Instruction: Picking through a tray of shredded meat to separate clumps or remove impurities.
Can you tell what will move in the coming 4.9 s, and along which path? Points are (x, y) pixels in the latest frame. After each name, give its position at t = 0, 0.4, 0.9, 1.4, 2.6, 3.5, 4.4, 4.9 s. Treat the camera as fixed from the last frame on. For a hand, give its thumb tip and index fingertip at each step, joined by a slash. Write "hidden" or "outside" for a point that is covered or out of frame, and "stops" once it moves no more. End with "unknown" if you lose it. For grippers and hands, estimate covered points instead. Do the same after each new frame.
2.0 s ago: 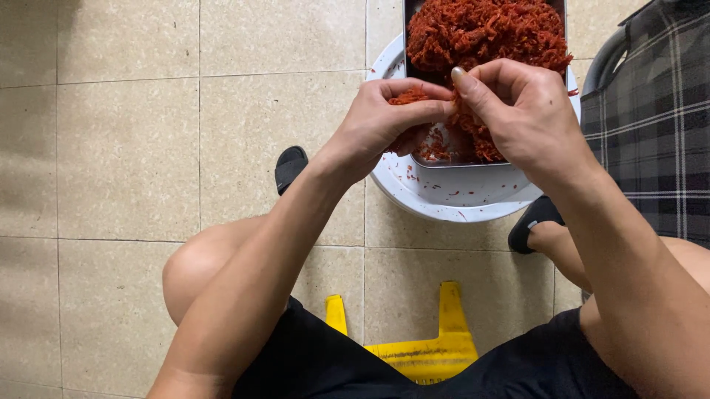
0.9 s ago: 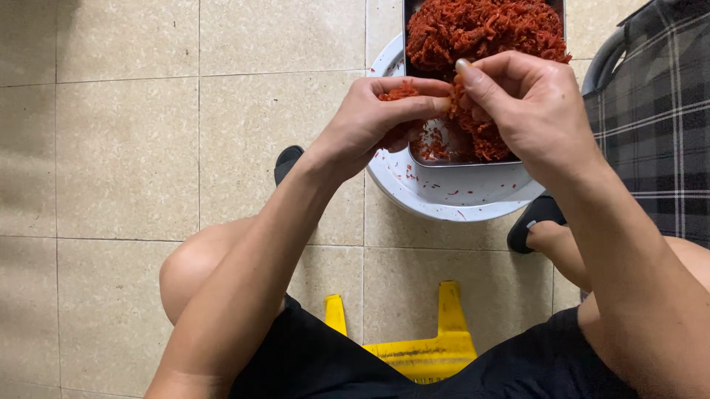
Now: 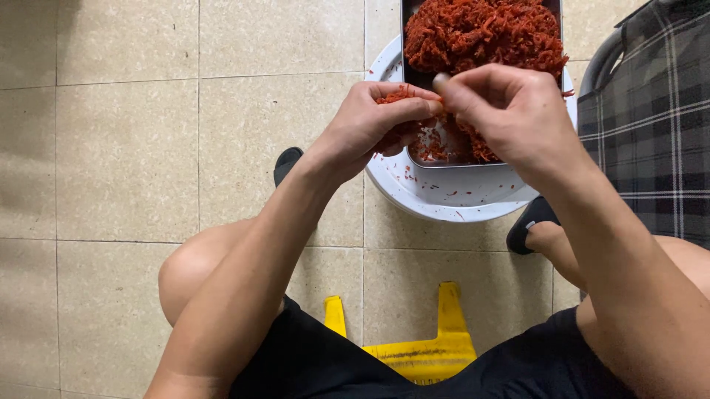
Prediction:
left hand: (429, 105)/(438, 107) (426, 99)/(438, 97) (433, 108)/(441, 78) (426, 100)/(436, 76) (426, 91)/(436, 101) (408, 69)/(423, 80) (438, 91)/(448, 81) (439, 93)/(450, 98)
right hand: (449, 87)/(447, 86) (462, 85)/(452, 80) (464, 78)/(452, 95) (467, 82)/(461, 77) (455, 86)/(451, 95) (451, 99)/(448, 97) (466, 80)/(458, 91) (460, 78)/(461, 80)

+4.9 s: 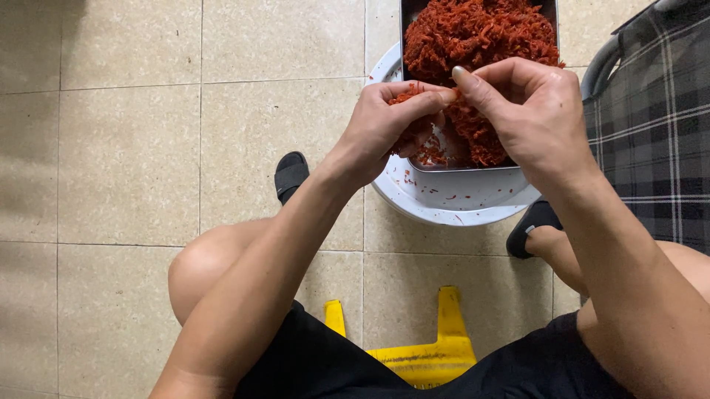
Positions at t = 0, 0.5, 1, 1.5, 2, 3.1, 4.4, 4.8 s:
handful of red shredded meat: (410, 104) (394, 98) (394, 99) (409, 109) (398, 102) (394, 103) (403, 112) (407, 114)
left hand: (441, 96)/(450, 101) (427, 82)/(436, 86) (422, 85)/(426, 85) (443, 104)/(448, 97) (427, 92)/(432, 89) (422, 80)/(417, 104) (432, 111)/(435, 102) (433, 113)/(435, 103)
right hand: (461, 81)/(462, 83) (471, 71)/(470, 82) (517, 41)/(513, 47) (455, 93)/(452, 94) (514, 47)/(503, 54) (450, 127)/(443, 113) (454, 113)/(455, 103) (454, 114)/(453, 105)

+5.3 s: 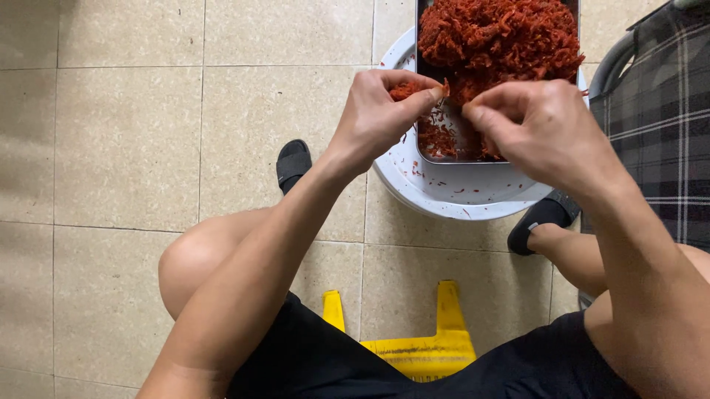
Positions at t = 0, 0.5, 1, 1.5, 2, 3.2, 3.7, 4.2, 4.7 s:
handful of red shredded meat: (407, 94) (415, 106) (421, 110) (421, 104) (418, 99) (408, 94) (415, 97) (411, 91) (415, 100)
left hand: (435, 94)/(436, 87) (443, 104)/(452, 108) (456, 120)/(444, 121) (460, 108)/(464, 98) (453, 99)/(458, 86) (443, 95)/(445, 89) (452, 96)/(453, 88) (440, 89)/(443, 82) (446, 98)/(449, 91)
right hand: (471, 111)/(475, 104) (459, 98)/(464, 98) (473, 99)/(469, 99) (469, 94)/(466, 103) (481, 84)/(466, 87) (470, 92)/(464, 85) (464, 83)/(462, 87) (475, 79)/(468, 86) (460, 90)/(458, 89)

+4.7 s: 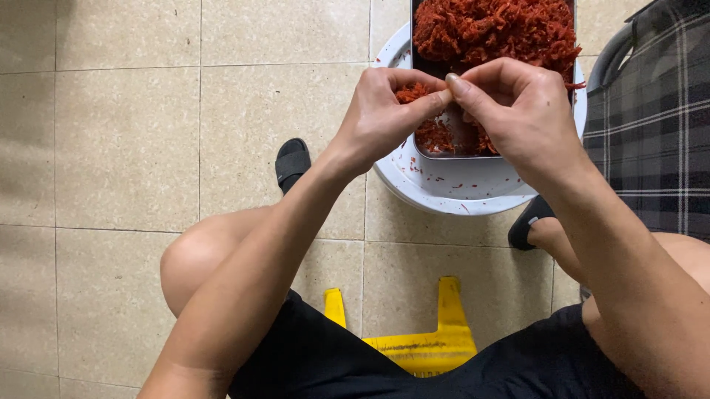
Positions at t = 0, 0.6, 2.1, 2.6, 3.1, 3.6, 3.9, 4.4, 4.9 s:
left hand: (444, 94)/(446, 88) (423, 54)/(445, 91) (447, 66)/(448, 97) (422, 52)/(428, 71) (453, 68)/(456, 77) (464, 86)/(475, 79) (460, 84)/(470, 78) (462, 86)/(471, 82) (456, 80)/(465, 75)
right hand: (457, 86)/(455, 85) (454, 119)/(453, 103) (484, 60)/(473, 74) (505, 47)/(495, 63) (499, 49)/(488, 72) (497, 46)/(486, 72) (503, 41)/(484, 72) (488, 59)/(475, 69) (512, 39)/(496, 56)

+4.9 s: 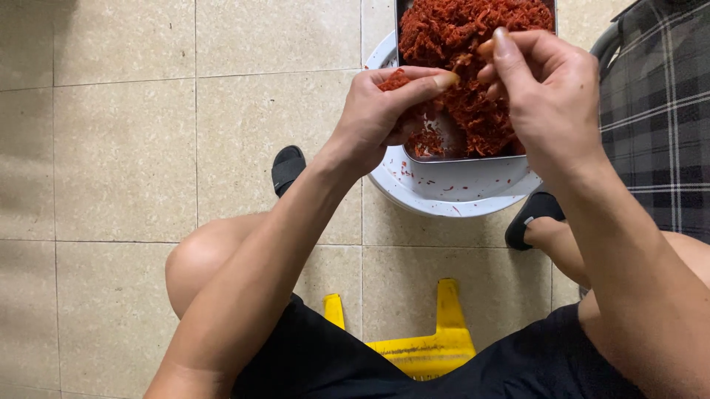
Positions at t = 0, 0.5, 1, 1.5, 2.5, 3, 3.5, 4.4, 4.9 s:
left hand: (441, 84)/(450, 79) (443, 87)/(452, 83) (445, 85)/(452, 78) (444, 87)/(452, 79) (436, 83)/(441, 78) (435, 94)/(439, 88) (434, 88)/(428, 113) (424, 71)/(441, 72) (429, 73)/(441, 72)
right hand: (492, 44)/(479, 60) (463, 72)/(458, 78) (465, 70)/(454, 78) (472, 71)/(459, 76) (483, 61)/(470, 68) (481, 68)/(475, 65) (452, 104)/(452, 98) (470, 75)/(469, 67) (448, 81)/(447, 82)

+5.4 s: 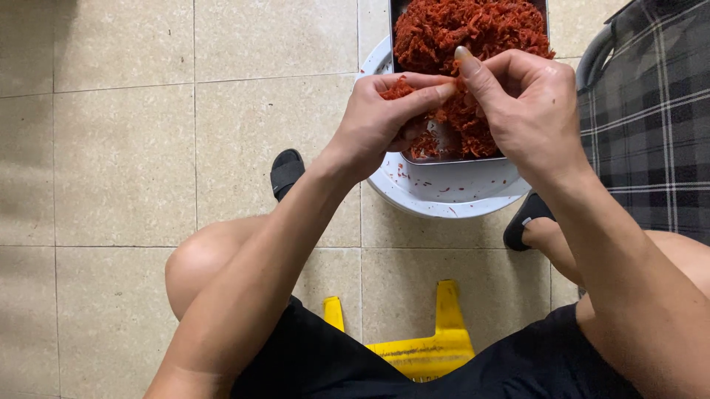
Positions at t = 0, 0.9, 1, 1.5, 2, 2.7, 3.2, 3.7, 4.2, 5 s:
handful of red shredded meat: (401, 98) (396, 98) (395, 100) (392, 98) (385, 95) (393, 99) (390, 97) (388, 97) (394, 98) (385, 95)
left hand: (439, 92)/(450, 85) (438, 100)/(445, 99) (435, 100)/(442, 98) (431, 96)/(440, 94) (425, 92)/(434, 89) (433, 97)/(435, 93) (431, 94)/(434, 91) (427, 92)/(431, 89) (434, 96)/(437, 88) (418, 81)/(427, 82)
right hand: (465, 62)/(461, 85) (458, 68)/(454, 82) (458, 68)/(458, 82) (456, 75)/(451, 93) (466, 73)/(461, 71) (444, 88)/(438, 95) (447, 84)/(442, 87) (459, 74)/(448, 82) (444, 84)/(442, 90) (461, 83)/(463, 73)

